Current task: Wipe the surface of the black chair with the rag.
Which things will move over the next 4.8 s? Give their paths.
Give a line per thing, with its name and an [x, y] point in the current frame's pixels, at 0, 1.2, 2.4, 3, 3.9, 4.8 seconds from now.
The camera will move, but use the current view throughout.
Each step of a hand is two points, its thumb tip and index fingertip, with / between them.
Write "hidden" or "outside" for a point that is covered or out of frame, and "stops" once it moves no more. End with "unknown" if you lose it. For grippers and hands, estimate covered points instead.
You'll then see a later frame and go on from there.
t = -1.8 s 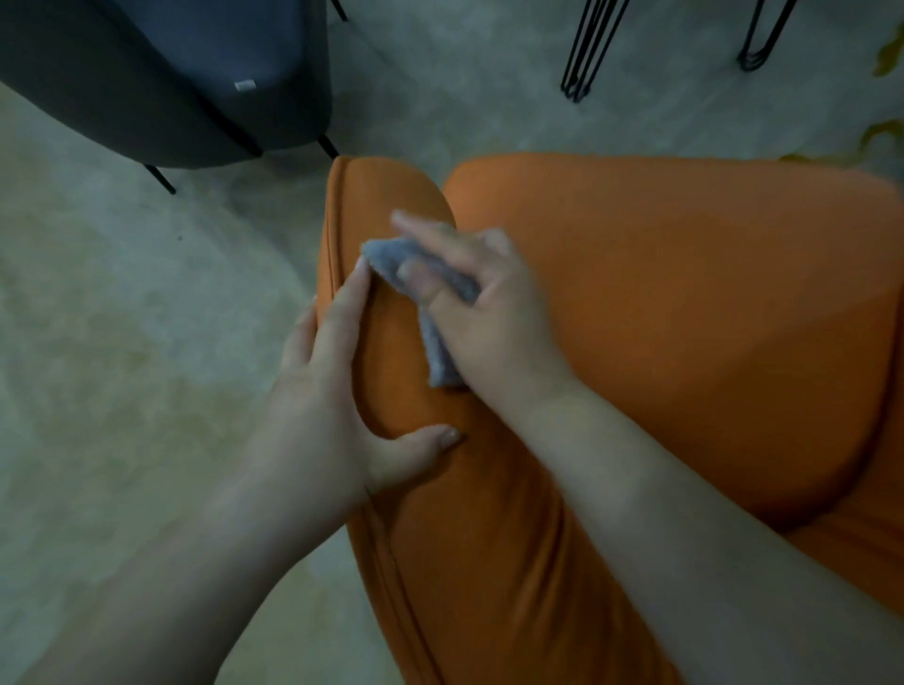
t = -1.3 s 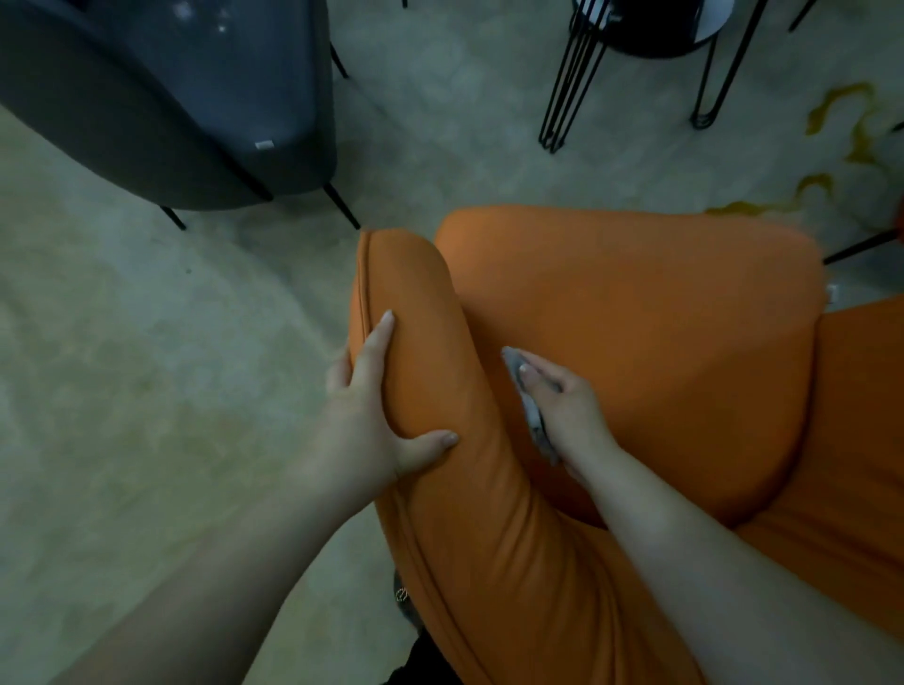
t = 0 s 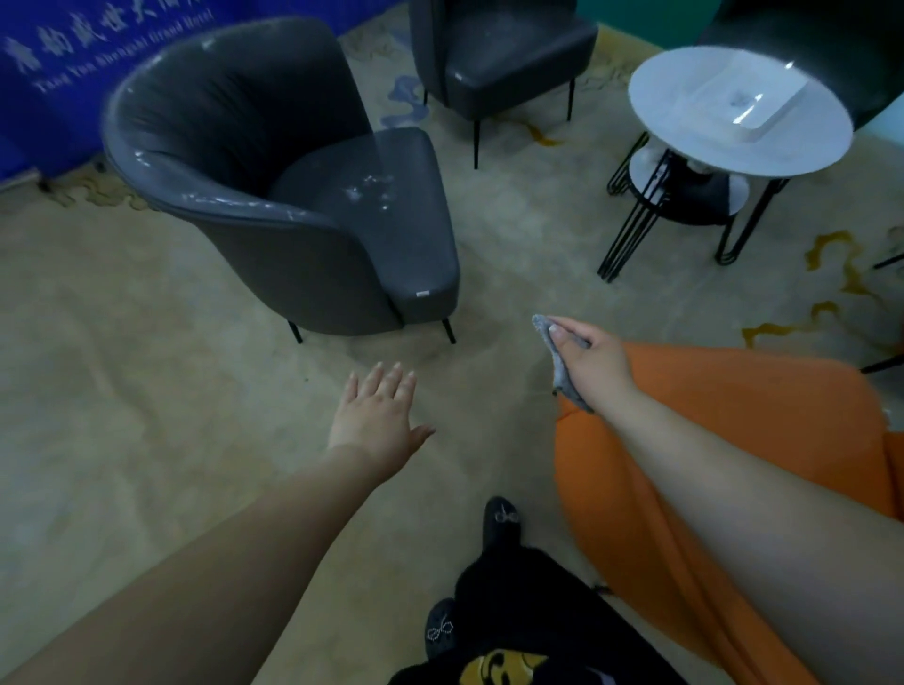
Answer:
gray rag: [559, 362] [479, 134] [412, 79] [370, 112] [365, 154] [336, 182]
left hand: [434, 416]/[411, 360] [397, 179]/[384, 151] [382, 151]/[353, 149] [360, 167]/[335, 176] [368, 198]/[351, 211] [359, 213]/[336, 222]
right hand: [553, 328]/[546, 320] [468, 133]/[483, 109] [417, 82]/[404, 64] [373, 107]/[356, 102] [368, 164]/[354, 155] [338, 182]/[328, 181]

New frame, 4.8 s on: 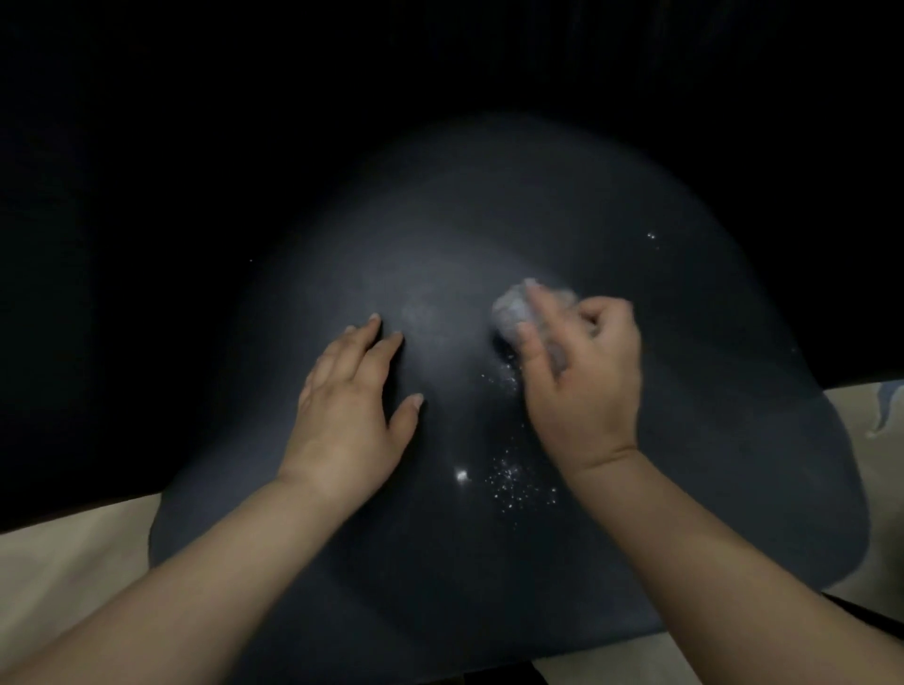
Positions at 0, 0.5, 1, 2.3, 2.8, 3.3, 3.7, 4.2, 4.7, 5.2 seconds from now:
gray rag: [523, 314] [493, 340] [600, 309] [687, 204] [649, 218] [560, 96] [440, 130] [404, 142] [259, 225] [426, 269]
left hand: [423, 396]/[397, 325] [432, 420]/[403, 315] [445, 427]/[427, 330] [493, 337]/[481, 256] [496, 328]/[487, 249] [443, 277]/[412, 193] [427, 276]/[405, 189] [347, 340]/[329, 275] [304, 393]/[272, 324] [335, 419]/[301, 340]
right hand: [521, 323]/[529, 284] [487, 363]/[477, 323] [598, 325]/[614, 282] [696, 207]/[705, 202] [650, 226]/[662, 203] [579, 101]/[585, 79] [468, 144]/[451, 113] [431, 165]/[413, 133] [284, 221]/[252, 193] [459, 299]/[419, 268]

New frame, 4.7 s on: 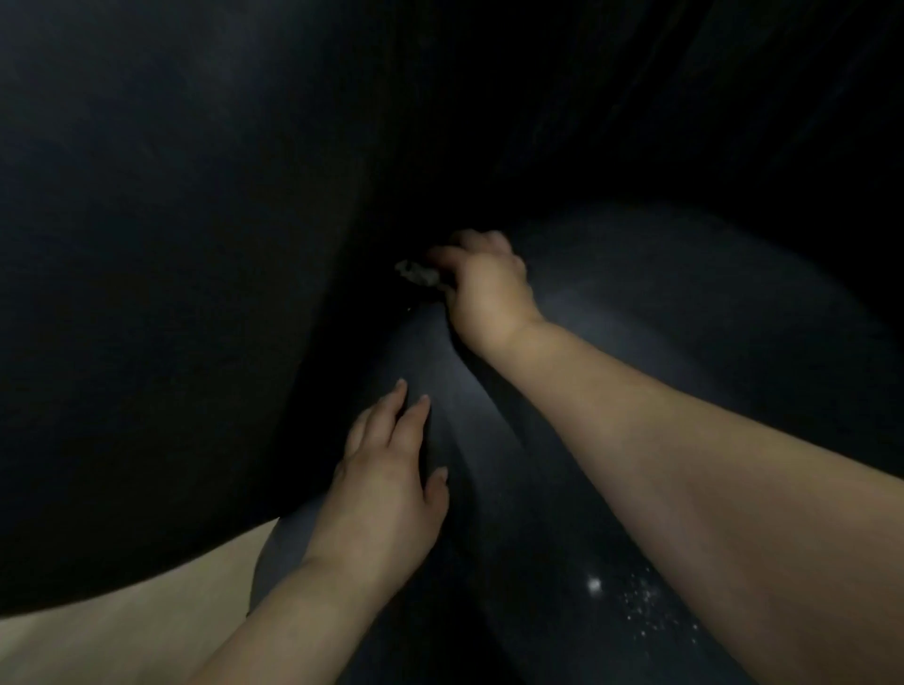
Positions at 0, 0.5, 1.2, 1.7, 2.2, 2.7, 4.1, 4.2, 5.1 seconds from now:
gray rag: [421, 275] [590, 354] [817, 528] [721, 574] [611, 567] [520, 542] [496, 496] [442, 574] [561, 505]
left hand: [445, 458]/[424, 380] [477, 495]/[455, 405] [551, 616]/[579, 477] [535, 637]/[577, 480] [508, 632]/[535, 475] [462, 624]/[472, 468] [420, 619]/[401, 468] [424, 622]/[404, 470] [509, 617]/[499, 466]
right hand: [447, 276]/[421, 243] [620, 393]/[583, 352] [836, 591]/[833, 521] [720, 647]/[728, 568] [604, 631]/[617, 549] [512, 604]/[522, 524] [485, 542]/[481, 493] [436, 615]/[425, 577] [558, 541]/[546, 507]

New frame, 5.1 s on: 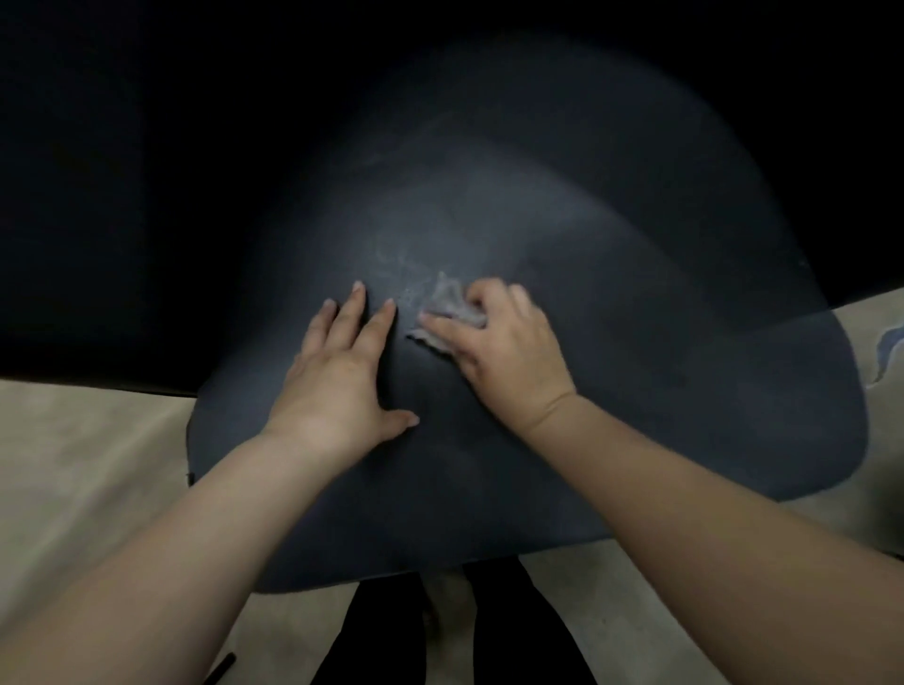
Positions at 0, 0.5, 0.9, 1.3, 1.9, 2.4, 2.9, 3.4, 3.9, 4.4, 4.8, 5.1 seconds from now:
gray rag: [446, 311] [468, 264] [534, 161] outside hidden hidden hidden outside outside hidden outside outside
left hand: [418, 414]/[385, 289] [437, 395]/[392, 273] [369, 285]/[309, 137] unknown
right hand: [449, 342]/[433, 315] [469, 293]/[449, 266] [520, 188]/[513, 133] unknown

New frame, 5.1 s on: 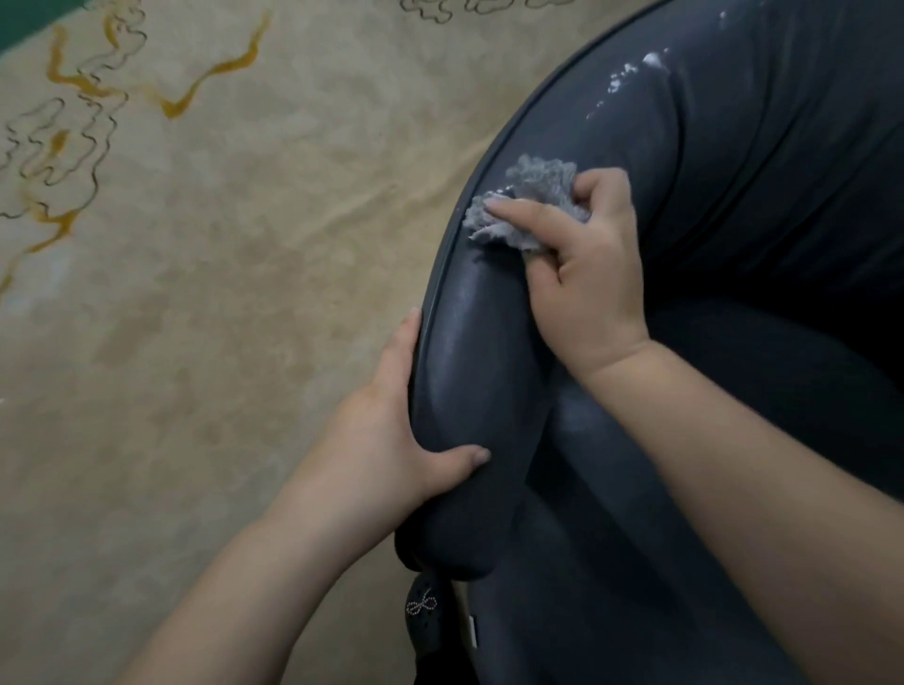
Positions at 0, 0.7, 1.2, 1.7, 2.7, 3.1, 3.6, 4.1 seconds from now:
gray rag: [525, 203] [536, 207] [550, 180] [581, 147] [696, 31] outside [748, 23] [832, 60]
left hand: [489, 460]/[421, 300] [501, 332]/[462, 181] [491, 291]/[487, 144] [506, 223]/[514, 96] [615, 107]/outside [651, 42]/outside [668, 23]/outside outside
right hand: [545, 242]/[500, 200] [542, 247]/[505, 194] [544, 216]/[521, 164] [573, 184]/[557, 124] [671, 62]/outside outside [718, 35]/[748, 5] [804, 64]/[857, 40]

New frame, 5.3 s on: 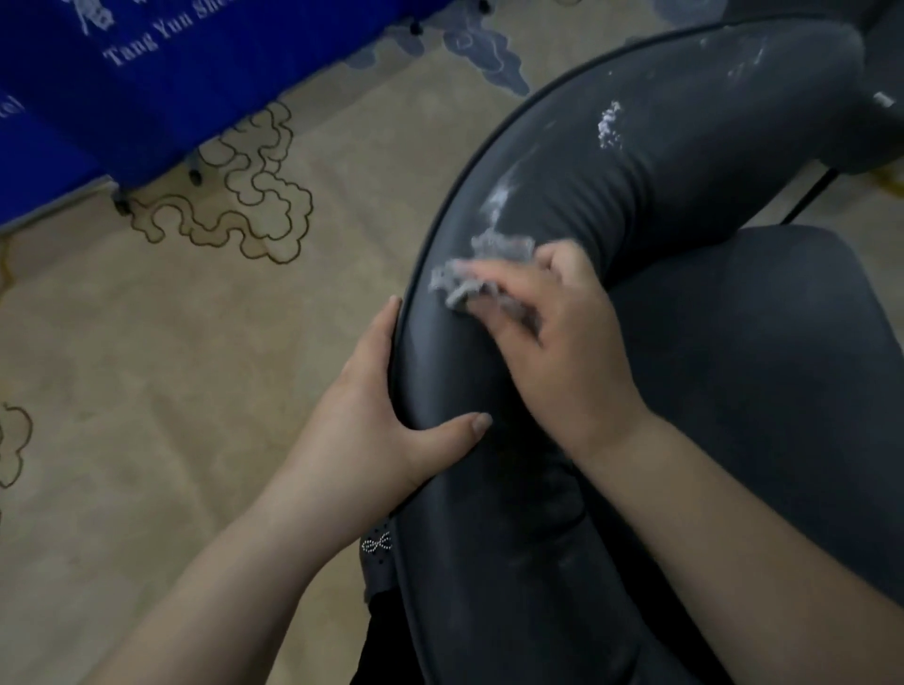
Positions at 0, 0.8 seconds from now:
gray rag: [484, 274] [521, 143]
left hand: [490, 432]/[405, 280] [471, 297]/[452, 173]
right hand: [466, 294]/[462, 253] [495, 150]/[505, 121]

